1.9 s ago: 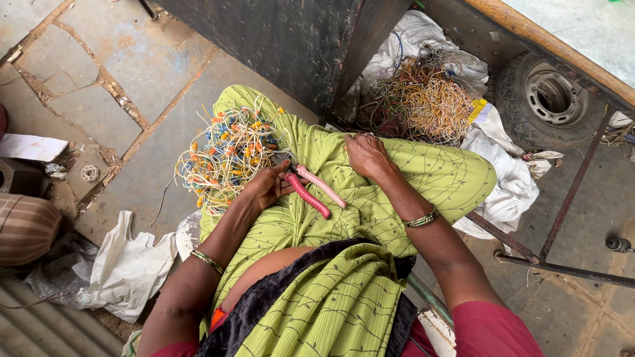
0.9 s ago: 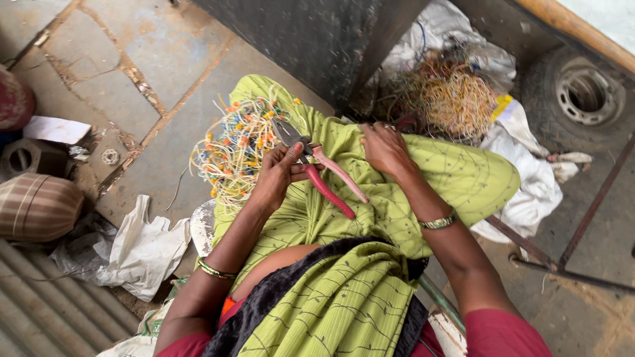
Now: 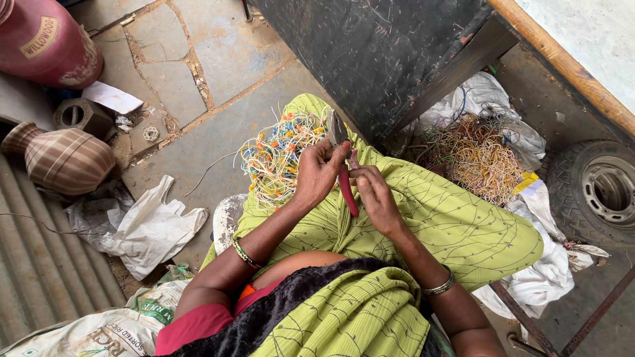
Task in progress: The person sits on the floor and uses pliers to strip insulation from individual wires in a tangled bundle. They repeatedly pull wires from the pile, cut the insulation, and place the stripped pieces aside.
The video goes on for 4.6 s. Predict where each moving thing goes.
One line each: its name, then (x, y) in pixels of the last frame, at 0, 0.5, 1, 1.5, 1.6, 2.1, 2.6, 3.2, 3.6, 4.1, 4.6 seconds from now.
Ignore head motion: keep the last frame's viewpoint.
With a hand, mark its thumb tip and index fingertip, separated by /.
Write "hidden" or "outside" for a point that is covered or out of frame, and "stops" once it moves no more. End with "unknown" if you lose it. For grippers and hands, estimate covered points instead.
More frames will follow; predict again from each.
pliers with red and pink handles: (343, 159) (350, 156) (350, 150) (351, 151) (350, 151) (349, 150) (374, 166) (433, 164) (415, 166) (391, 169) (378, 172)
left hand: (347, 145)/(344, 158) (355, 145)/(350, 152) (356, 139)/(348, 153) (355, 140)/(354, 147) (353, 138)/(351, 149) (350, 134)/(349, 149) (371, 163)/(378, 145) (358, 145)/(366, 133) (365, 153)/(373, 144) (377, 171)/(389, 159) (374, 165)/(383, 143)
right hand: (356, 181)/(350, 175) (359, 186)/(356, 174) (333, 198)/(352, 169) (338, 195)/(345, 172) (336, 196)/(346, 172) (354, 182)/(354, 162) (360, 181)/(366, 172) (442, 207)/(431, 228) (423, 207)/(415, 226) (386, 206)/(383, 216) (369, 207)/(372, 215)

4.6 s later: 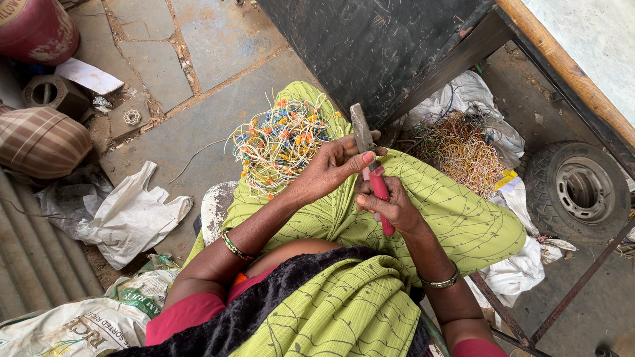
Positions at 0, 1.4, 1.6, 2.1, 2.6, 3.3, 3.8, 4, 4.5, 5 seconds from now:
pliers with red and pink handles: (371, 164) (375, 161) (378, 157) (383, 162) (382, 160) (414, 149) (399, 151) stops
left hand: (369, 156)/(377, 135) (372, 158)/(364, 128) (371, 159)/(365, 123) (372, 157)/(376, 121) (370, 156)/(370, 119) (335, 121)/(343, 108) (321, 144)/(316, 142) (315, 127)/(311, 119) (324, 135)/(324, 127) (314, 135)/(312, 128)
right hand: (360, 199)/(362, 207) (398, 183)/(365, 171) (416, 191)/(369, 164) (398, 210)/(370, 185) (377, 198)/(378, 173) (418, 180)/(413, 178) (390, 171)/(394, 166) (387, 172)/(393, 170) (387, 169)/(392, 167) (400, 165)/(393, 170)

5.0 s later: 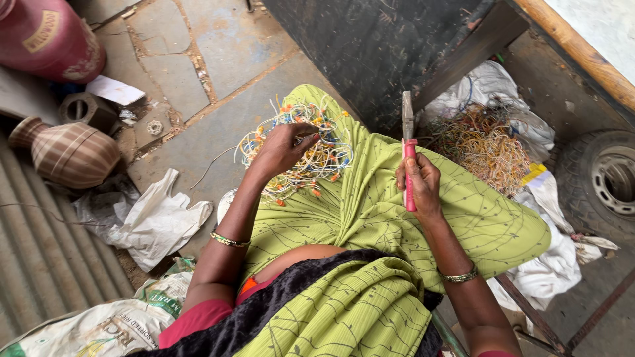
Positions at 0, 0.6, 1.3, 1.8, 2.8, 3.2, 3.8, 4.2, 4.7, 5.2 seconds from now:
pliers with red and pink handles: (409, 147) (414, 147) (404, 153) (388, 165) (408, 141) (406, 136) (411, 135) (409, 151) (374, 178) (379, 175)
tangled white and blue wire bundle with orange connectors: (294, 150) (298, 150) (294, 154) (289, 154) (307, 158) (307, 155) (302, 159) (297, 160) (293, 164) (294, 164)
left hand: (319, 137)/(317, 130) (309, 146)/(301, 152) (332, 139)/(329, 146) (335, 162)/(338, 152) (379, 188)/(392, 180) (379, 182)/(379, 176) (373, 175)/(373, 175) (345, 138)/(344, 144) (335, 126)/(334, 135) (335, 130)/(337, 136)
right hand: (410, 161)/(403, 167) (415, 159)/(409, 165) (411, 168)/(399, 173) (414, 193)/(388, 190) (411, 177)/(400, 165) (398, 168)/(393, 165) (397, 164)/(394, 159) (421, 172)/(404, 179) (401, 198)/(380, 206) (410, 183)/(386, 205)

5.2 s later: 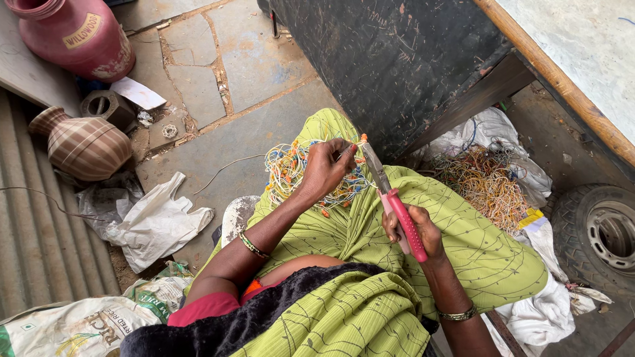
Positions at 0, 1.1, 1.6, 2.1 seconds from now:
left hand: (353, 149)/(354, 154) (351, 152)/(349, 155) (351, 170)/(361, 160) (359, 159)/(360, 159)
right hand: (418, 207)/(393, 226) (456, 210)/(393, 207) (452, 210)/(393, 209) (389, 227)/(380, 206)

